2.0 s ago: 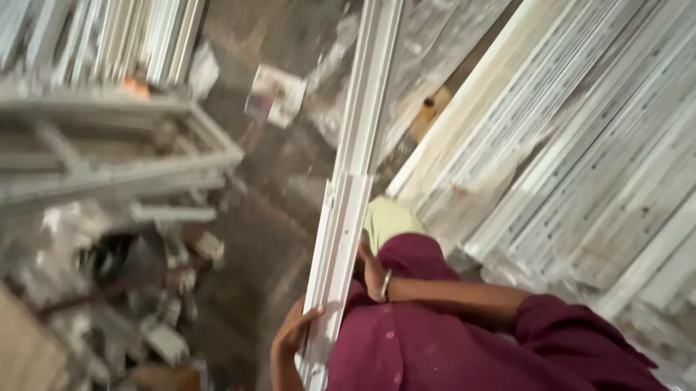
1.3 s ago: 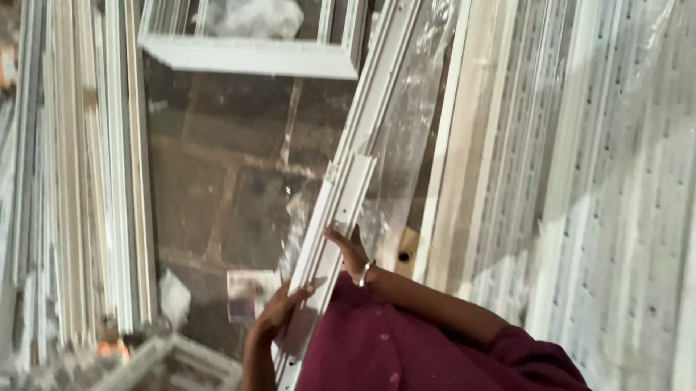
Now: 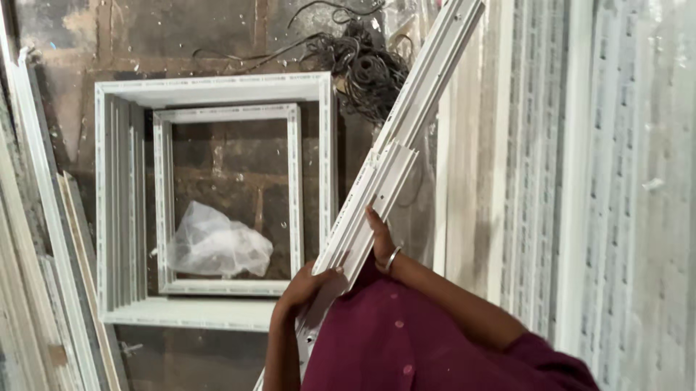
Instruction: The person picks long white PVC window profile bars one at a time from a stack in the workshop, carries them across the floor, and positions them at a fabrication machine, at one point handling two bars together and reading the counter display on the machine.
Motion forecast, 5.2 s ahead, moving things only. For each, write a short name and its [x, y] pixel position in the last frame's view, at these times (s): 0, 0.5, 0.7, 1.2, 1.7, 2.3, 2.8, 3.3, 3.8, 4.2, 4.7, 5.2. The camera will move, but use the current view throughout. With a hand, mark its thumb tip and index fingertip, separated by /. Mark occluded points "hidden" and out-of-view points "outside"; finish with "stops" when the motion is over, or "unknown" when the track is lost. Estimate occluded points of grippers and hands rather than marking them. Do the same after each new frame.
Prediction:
short white PVC profile bar: [358, 236] [330, 30] outside outside outside outside outside outside outside outside outside outside
long white PVC profile bar with pen marks: [370, 174] outside outside outside outside outside outside outside outside outside outside outside
long white PVC profile bar with grey stripe: [362, 177] outside outside outside outside outside outside outside outside outside outside outside
left hand: [333, 271]/[338, 265] [302, 64]/[303, 80] [288, 20]/[290, 43] outside outside outside outside outside outside outside outside outside
right hand: [369, 205]/[353, 204] outside/[322, 10] outside outside outside outside outside outside outside outside outside outside

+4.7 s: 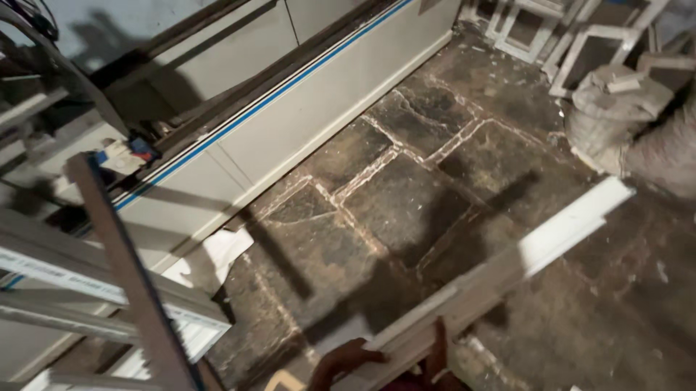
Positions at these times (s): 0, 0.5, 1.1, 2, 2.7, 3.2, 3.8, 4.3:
short white PVC profile bar: [419, 331] [398, 184] [307, 99] [262, 51] [263, 43] [271, 44] [259, 43] [229, 16]
long white PVC profile bar with pen marks: [446, 299] [400, 119] [283, 43] [241, 15] [245, 18] [215, 0] stops
long white PVC profile bar with grey stripe: [363, 280] [395, 147] [291, 79] [246, 44] hidden hidden hidden hidden
left hand: [380, 363]/[374, 355] [381, 208]/[368, 212] [299, 106]/[292, 133] [254, 52]/[263, 62] [291, 56]/[263, 68] [295, 62]/[273, 70] [279, 62]/[290, 66] [268, 25]/[268, 38]
right hand: [435, 310]/[419, 305] [401, 165]/[391, 175] [305, 91]/[299, 104] [246, 32]/[252, 39] [260, 48]/[263, 54] [267, 40]/[271, 47] [267, 38]/[265, 52] [242, 27]/[245, 28]

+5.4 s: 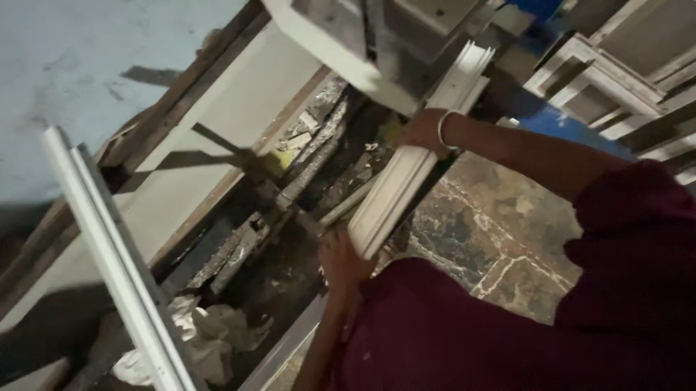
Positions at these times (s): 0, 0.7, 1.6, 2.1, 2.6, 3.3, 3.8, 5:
short white PVC profile bar: [419, 152] [428, 110] [442, 120] [443, 119] [479, 99] [457, 106] [500, 81] [449, 154]
left hand: [376, 257]/[343, 229] [384, 203]/[359, 171] [418, 184]/[391, 147] [409, 168]/[398, 168] [452, 165]/[428, 155] [403, 181]/[385, 157] [444, 180]/[419, 149] outside
right hand: [442, 158]/[393, 132] [423, 141]/[403, 123] [420, 209]/[423, 196] [405, 226]/[402, 220] [437, 230]/[432, 222] [410, 225]/[409, 222] [430, 244]/[429, 238] outside

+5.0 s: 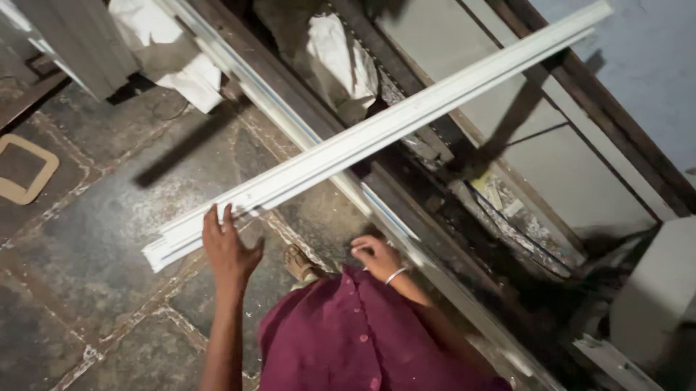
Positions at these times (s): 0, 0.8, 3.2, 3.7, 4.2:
long white PVC profile bar with pen marks: [386, 128] [397, 116] [389, 182] [384, 169] [397, 164]
left hand: [259, 237]/[226, 205] [254, 181]/[235, 144] unknown
right hand: [355, 252]/[355, 244] [351, 171]/[352, 164] [354, 167]/[363, 140] [343, 172]/[357, 153] [362, 152]/[385, 145]

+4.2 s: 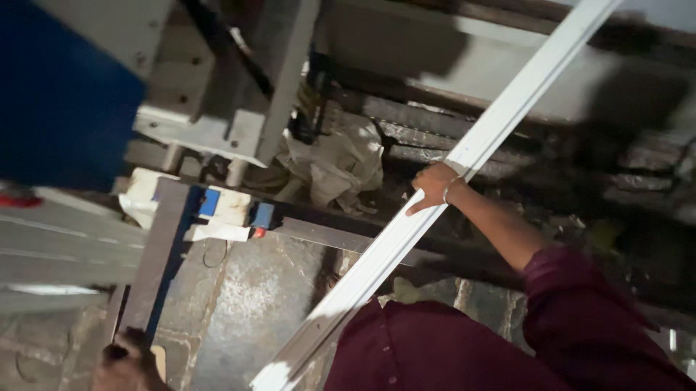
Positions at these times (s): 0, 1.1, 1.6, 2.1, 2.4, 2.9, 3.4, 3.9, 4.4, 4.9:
long white PVC profile bar with pen marks: [440, 190] [450, 162] [441, 170] [445, 189] [478, 202] [487, 205] [513, 234] [539, 251] [562, 292] [536, 330]
grey and blue sliding machine head with support arm: [179, 76] [289, 127] stops
left hand: [119, 327]/[121, 340] [323, 313]/[294, 306] [328, 303]/[297, 311] [333, 329]/[314, 352] [371, 370]/[356, 386] [415, 388]/[372, 382] [465, 368]/[431, 336] [447, 349]/[425, 336] [458, 353]/[430, 339] [470, 382]/[409, 356]
right hand: [411, 214]/[425, 189] [408, 212]/[410, 176] [501, 197]/[486, 199] [500, 209]/[473, 213] [501, 161]/[459, 164] [515, 152]/[478, 169] [541, 203]/[497, 226] [593, 220]/[530, 239] [636, 284]/[605, 297] [569, 309]/[528, 320]

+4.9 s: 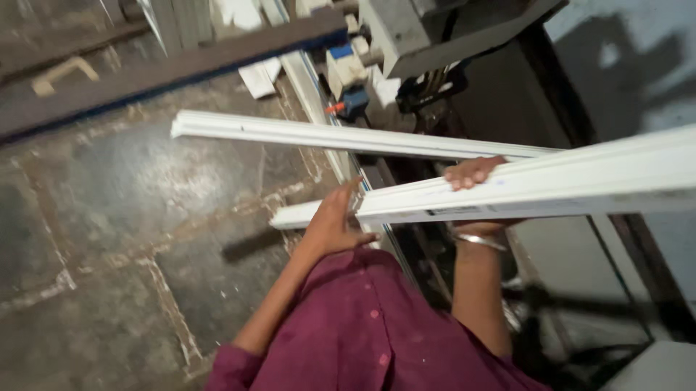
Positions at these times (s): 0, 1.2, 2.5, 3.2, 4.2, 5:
long white PVC profile bar with pen marks: [478, 192] [388, 228] [467, 182] [563, 181] [545, 157] [558, 186]
grey and blue sliding machine head with support arm: [435, 27] [435, 27] [435, 27] [435, 27] [435, 27] outside
left hand: [374, 236]/[359, 177] [196, 177]/[186, 160] [460, 176]/[459, 152] [287, 11]/outside outside [285, 8]/[257, 34]
right hand: [518, 182]/[480, 182] [378, 236]/[340, 200] [550, 253]/[540, 241] [623, 205]/[587, 195] [594, 199]/[562, 202] [561, 191]/[598, 200]

